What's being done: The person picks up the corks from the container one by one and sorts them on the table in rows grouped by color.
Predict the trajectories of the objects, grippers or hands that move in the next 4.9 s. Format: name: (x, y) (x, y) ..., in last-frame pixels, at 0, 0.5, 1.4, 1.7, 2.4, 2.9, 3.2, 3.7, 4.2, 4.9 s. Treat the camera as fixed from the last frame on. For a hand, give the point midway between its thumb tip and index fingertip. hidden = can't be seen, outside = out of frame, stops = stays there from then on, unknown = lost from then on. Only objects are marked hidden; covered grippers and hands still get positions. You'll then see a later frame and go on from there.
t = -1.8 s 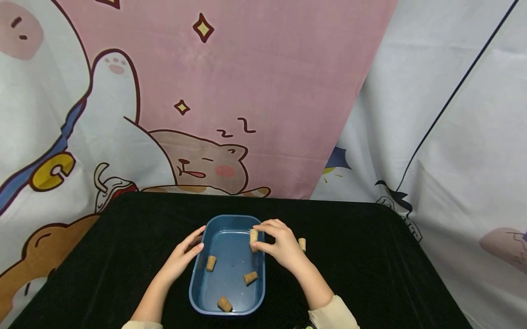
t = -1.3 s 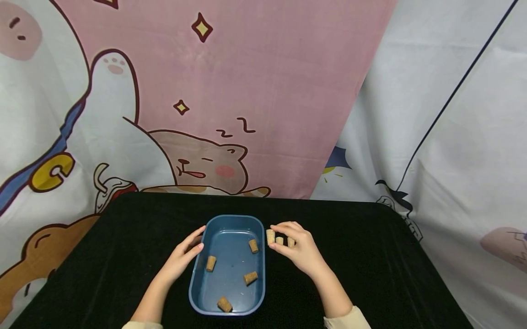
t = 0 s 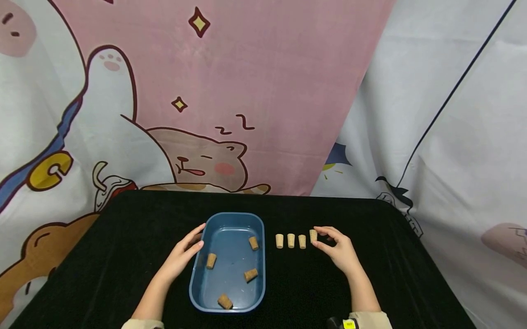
right hand: (320, 235) (322, 239) (321, 241) (321, 238) (296, 235) (269, 248) (251, 258) (235, 272) (231, 286) (227, 301)

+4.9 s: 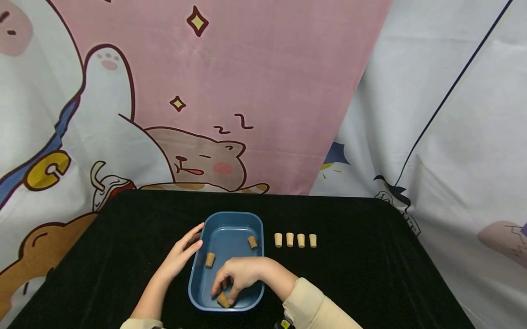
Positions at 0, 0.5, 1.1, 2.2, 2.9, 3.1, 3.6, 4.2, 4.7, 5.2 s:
brown cork: (223, 301) (224, 300) (225, 298) (226, 272) (252, 262) (261, 260) (274, 256) (280, 259) stops
right hand: (226, 300) (229, 303) (229, 299) (231, 268) (258, 259) (267, 256) (280, 253) (285, 254) stops

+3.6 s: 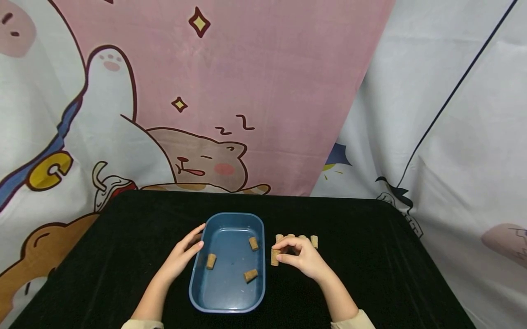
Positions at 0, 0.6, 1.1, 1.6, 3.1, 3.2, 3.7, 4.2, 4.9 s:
right hand: (282, 254) (287, 256) (286, 258) (284, 259) (269, 248) (263, 248) (235, 251) (222, 255) (216, 261)

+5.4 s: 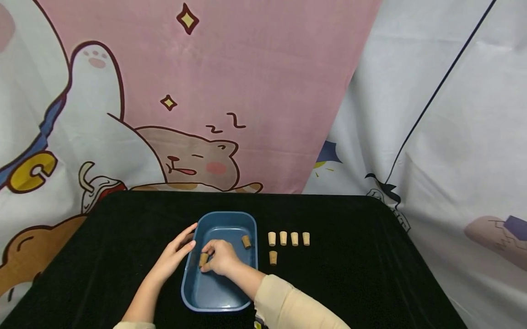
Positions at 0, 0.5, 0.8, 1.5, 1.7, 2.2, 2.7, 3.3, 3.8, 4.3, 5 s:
brown cork: (203, 260) (205, 257) (206, 254) (215, 244) (224, 241) (250, 239) (275, 243) (286, 252) stops
right hand: (206, 263) (207, 260) (208, 257) (218, 245) (226, 243) (253, 240) (280, 244) (291, 253) (292, 256) (291, 257) (287, 251)

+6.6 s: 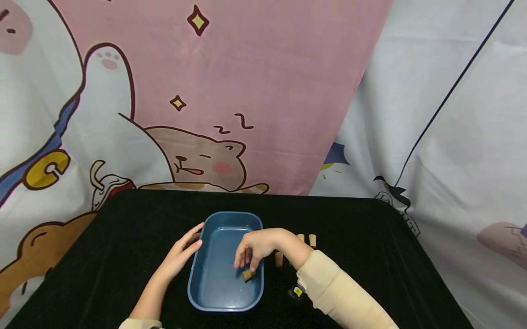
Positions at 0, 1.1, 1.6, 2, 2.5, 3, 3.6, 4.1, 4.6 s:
brown cork: (249, 274) (247, 275) (239, 267) (239, 253) (251, 241) (274, 240) (300, 247) (308, 256) (306, 258)
right hand: (249, 271) (251, 279) (243, 270) (242, 256) (254, 244) (278, 241) (305, 245) (314, 253) (311, 255)

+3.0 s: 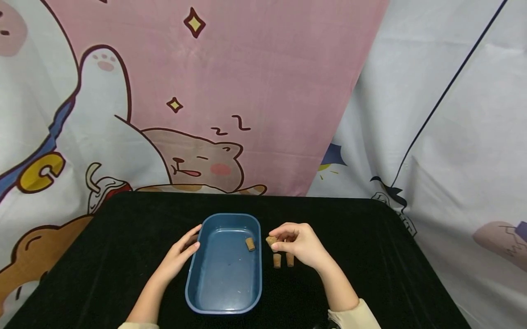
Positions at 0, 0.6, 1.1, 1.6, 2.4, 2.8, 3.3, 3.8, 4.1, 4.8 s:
brown cork: (272, 241) (298, 248) (306, 257) (304, 259) stops
right hand: (276, 242) (303, 246) (312, 253) (309, 256) (309, 256) (305, 249) (284, 240) (264, 239) (258, 240) (254, 244)

